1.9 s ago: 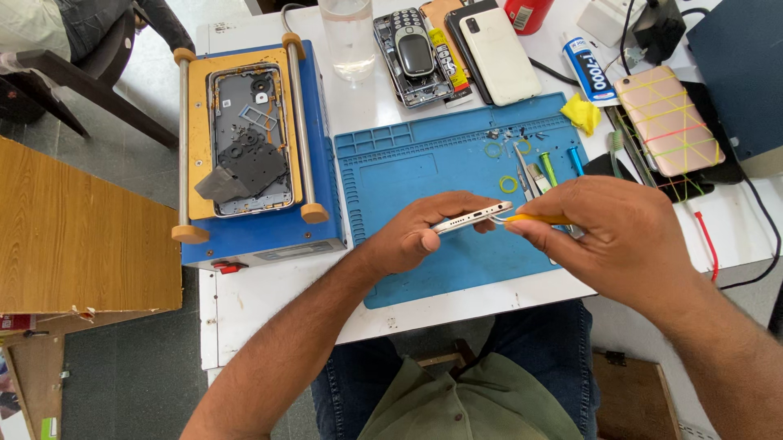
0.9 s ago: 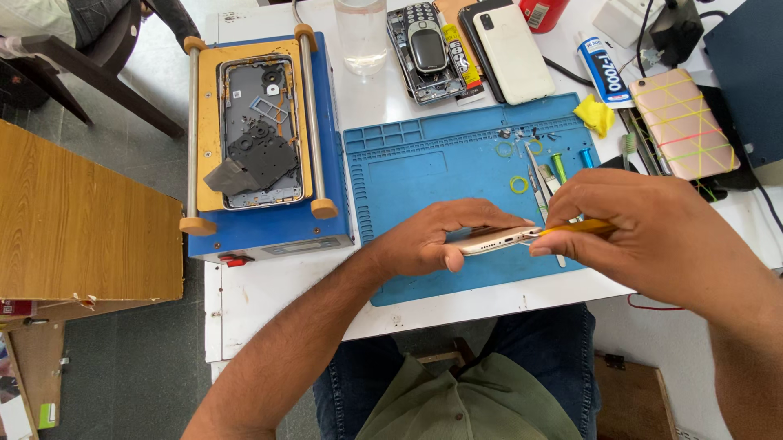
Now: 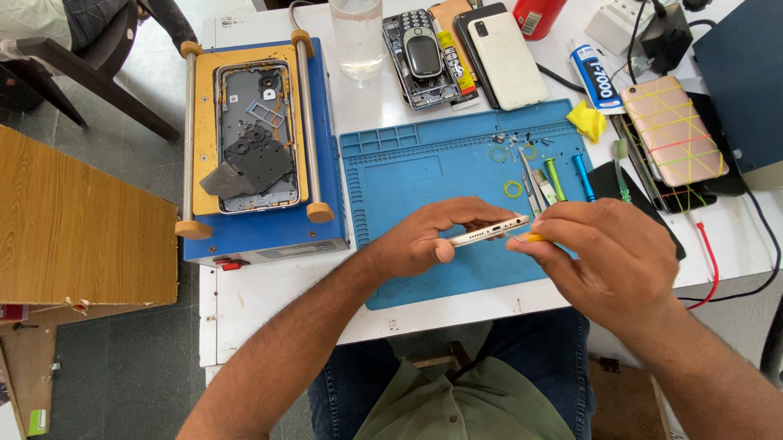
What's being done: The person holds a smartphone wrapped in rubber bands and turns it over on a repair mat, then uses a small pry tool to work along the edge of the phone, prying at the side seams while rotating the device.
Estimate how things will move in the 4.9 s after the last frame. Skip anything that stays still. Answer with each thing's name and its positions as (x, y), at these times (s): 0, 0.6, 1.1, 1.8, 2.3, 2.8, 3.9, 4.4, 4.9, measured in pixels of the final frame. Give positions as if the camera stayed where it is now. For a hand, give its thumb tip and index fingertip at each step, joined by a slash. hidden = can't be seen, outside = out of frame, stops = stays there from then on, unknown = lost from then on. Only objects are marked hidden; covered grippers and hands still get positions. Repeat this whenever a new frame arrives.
white and gold smartphone: (487, 231) (478, 238) (478, 242) (485, 232) (513, 209) (489, 239) (460, 245) (460, 234) (472, 257)
yellow-handled curved pry tweezers: (535, 237) (554, 240) (549, 244) (500, 246) (631, 207) (541, 252) hidden hidden (530, 279)
left hand: (443, 249)/(510, 216) (448, 257)/(506, 222) (456, 261)/(509, 225) (465, 258)/(513, 212) (490, 239)/(504, 206) (471, 272)/(459, 239) (459, 263)/(416, 246) (467, 249)/(422, 238) (466, 272)/(431, 248)
right hand: (517, 242)/(539, 226) (515, 254)/(514, 234) (501, 253)/(501, 239) (511, 253)/(510, 224) (591, 204)/(591, 193) (539, 255)/(535, 257) (504, 261)/(509, 255) (497, 252)/(507, 244) (505, 279)/(508, 266)

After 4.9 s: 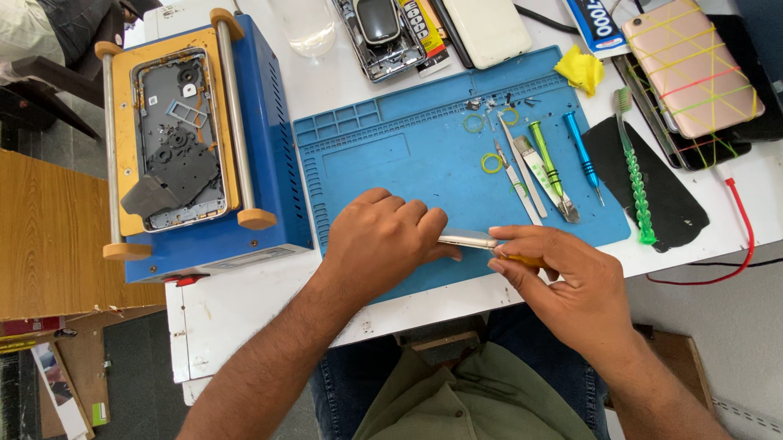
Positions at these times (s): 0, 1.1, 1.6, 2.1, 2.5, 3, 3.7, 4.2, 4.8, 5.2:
white and gold smartphone: (462, 240) (461, 225) (459, 225) (458, 224) (458, 223) (461, 221) (460, 229) (458, 232) stops
yellow-handled curved pry tweezers: (526, 260) (563, 234) (557, 227) (513, 229) (514, 232) (558, 208) (562, 219) (511, 235) (493, 240) (509, 240)
left hand: (457, 256)/(416, 235) (445, 248)/(414, 230) (446, 246)/(419, 228) (443, 246)/(416, 227) (446, 245)/(417, 227) (455, 238)/(439, 222) (453, 247)/(432, 230) (455, 251)/(432, 234) stops
right hand: (498, 262)/(501, 247) (523, 239)/(528, 233) (530, 231)/(533, 223) (525, 244)/(527, 231) (527, 243)/(529, 229) (521, 224)/(528, 212) (510, 233)/(521, 223) (517, 240)/(513, 224) (506, 252)/(503, 236) (512, 251)/(515, 233)

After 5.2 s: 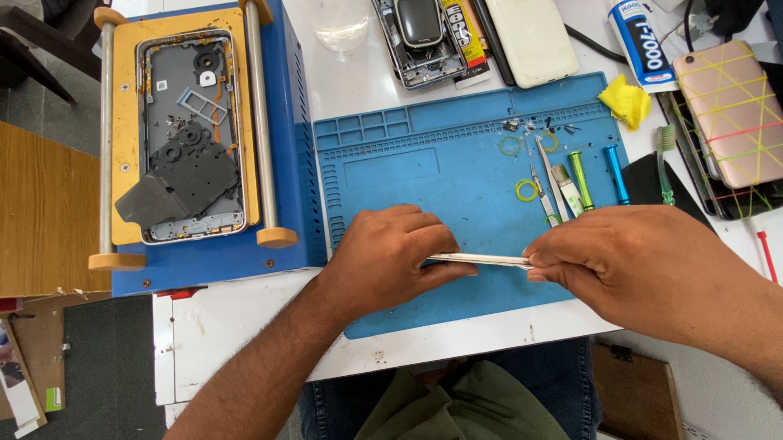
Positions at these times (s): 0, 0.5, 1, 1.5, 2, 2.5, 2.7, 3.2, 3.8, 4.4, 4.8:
white and gold smartphone: (475, 259) (478, 255) (468, 221) (485, 216) stops
yellow-handled curved pry tweezers: (527, 268) (611, 262) (537, 279) (549, 240) (513, 235) (478, 230) hidden hidden hidden hidden hidden
left hand: (468, 277)/(445, 258) (462, 273)/(438, 252) (450, 244)/(435, 223) (458, 246)/(463, 211) (458, 249)/(464, 211) (457, 247)/(465, 211) (460, 248)/(466, 212) (457, 247)/(466, 211) (455, 244)/(464, 208) stops
right hand: (531, 281)/(533, 261) (583, 270)/(582, 259) (517, 275)/(526, 257) (523, 232)/(528, 221) (483, 241)/(485, 231) (487, 244)/(490, 232) (501, 229)/(506, 220) (479, 241)/(484, 229) (478, 238)/(486, 226) (463, 240)/(470, 230) (464, 245)/(469, 233)

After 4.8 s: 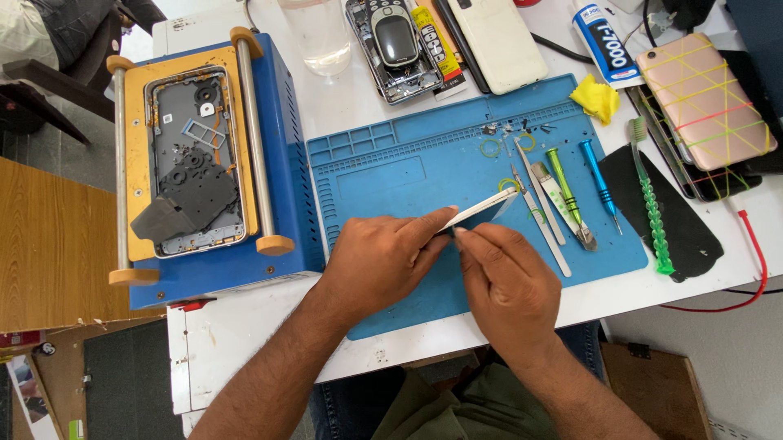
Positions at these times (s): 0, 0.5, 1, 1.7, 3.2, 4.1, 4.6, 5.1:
white and gold smartphone: (476, 211) (474, 212) (475, 211) (479, 218) (421, 199) (445, 193) (445, 193) (455, 188)
yellow-handled curved pry tweezers: hidden hidden hidden (544, 230) (499, 280) (489, 293) (480, 287) (534, 247)
left hand: (444, 246)/(451, 211) (431, 249)/(454, 204) (433, 249)/(455, 207) (449, 246)/(457, 220) (451, 236)/(371, 132) (466, 284)/(424, 144) (456, 282)/(418, 145) (426, 220)/(397, 115)
right hand: (457, 246)/(460, 234) (450, 250)/(450, 237) (466, 237)/(468, 226) (510, 223)/(524, 195) (461, 277)/(454, 238) (464, 292)/(455, 212) (452, 292)/(457, 222) (491, 249)/(500, 179)

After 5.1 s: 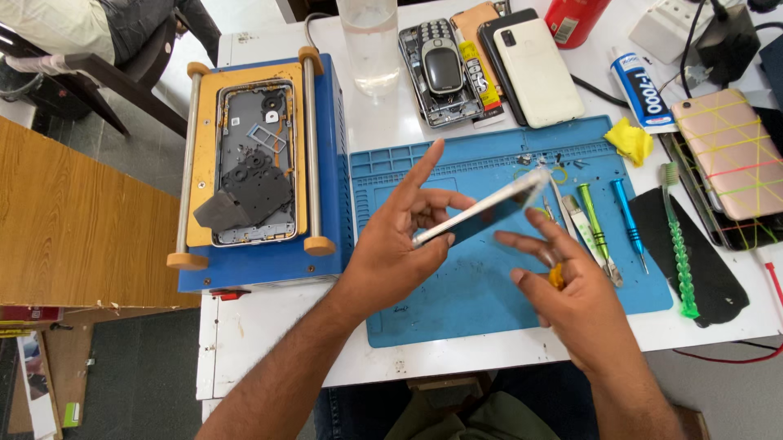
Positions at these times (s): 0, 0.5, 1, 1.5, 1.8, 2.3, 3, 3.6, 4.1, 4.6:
white and gold smartphone: (486, 211) (507, 250) (520, 272) (519, 279) (515, 296) (496, 310) (500, 307) (485, 288) (496, 284) (494, 285)
yellow-handled curved pry tweezers: (557, 276) (591, 269) (608, 268) (607, 285) (597, 292) (567, 309) (546, 313) (561, 308) (641, 305) (586, 289)
left hand: (454, 239)/(437, 137) (479, 272)/(477, 176) (468, 283)/(500, 249) (470, 298)/(483, 276) (454, 326)/(488, 300) (437, 342)/(461, 320) (461, 325)/(460, 328) (445, 338)/(420, 285) (458, 342)/(443, 288) (446, 330)/(407, 270)
right hand: (514, 274)/(527, 208) (546, 256)/(551, 240) (562, 264)/(557, 251) (556, 278)/(557, 262) (557, 284)/(552, 265) (539, 303)/(536, 281) (530, 307)/(524, 286) (525, 300)/(526, 270) (602, 295)/(601, 260) (549, 287)/(549, 270)

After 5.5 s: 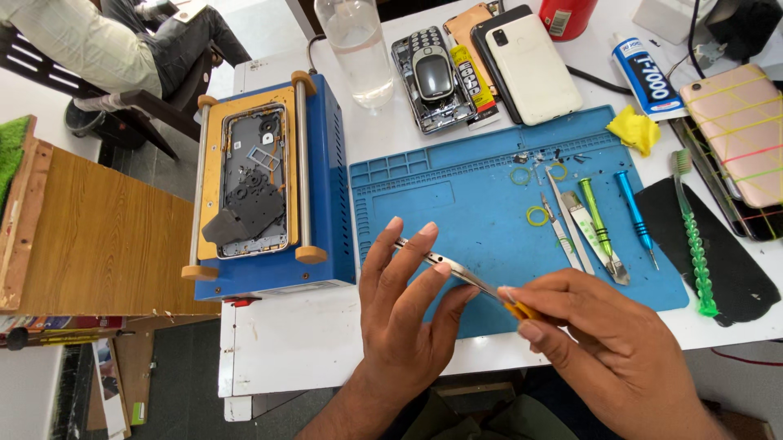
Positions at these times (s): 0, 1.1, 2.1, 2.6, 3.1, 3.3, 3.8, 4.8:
white and gold smartphone: (455, 269) (443, 272) (436, 268) (441, 269) (441, 276) (441, 273) (449, 269) (441, 271)
yellow-handled curved pry tweezers: (524, 313) (467, 295) (489, 282) (469, 283) (513, 321) (467, 281) (455, 287) (453, 284)
left hand: (472, 291)/(444, 264) (447, 303)/(430, 272) (445, 282)/(409, 256) (449, 285)/(424, 261) (448, 288)/(424, 270) (449, 286)/(424, 271) (439, 280)/(425, 257) (438, 283)/(421, 261)
right hand: (530, 325)/(515, 290) (467, 307)/(466, 288) (485, 291)/(480, 289) (471, 292)/(474, 298) (475, 278)/(473, 293) (475, 287)/(473, 299) (463, 310)/(467, 293) (461, 305)/(465, 289)

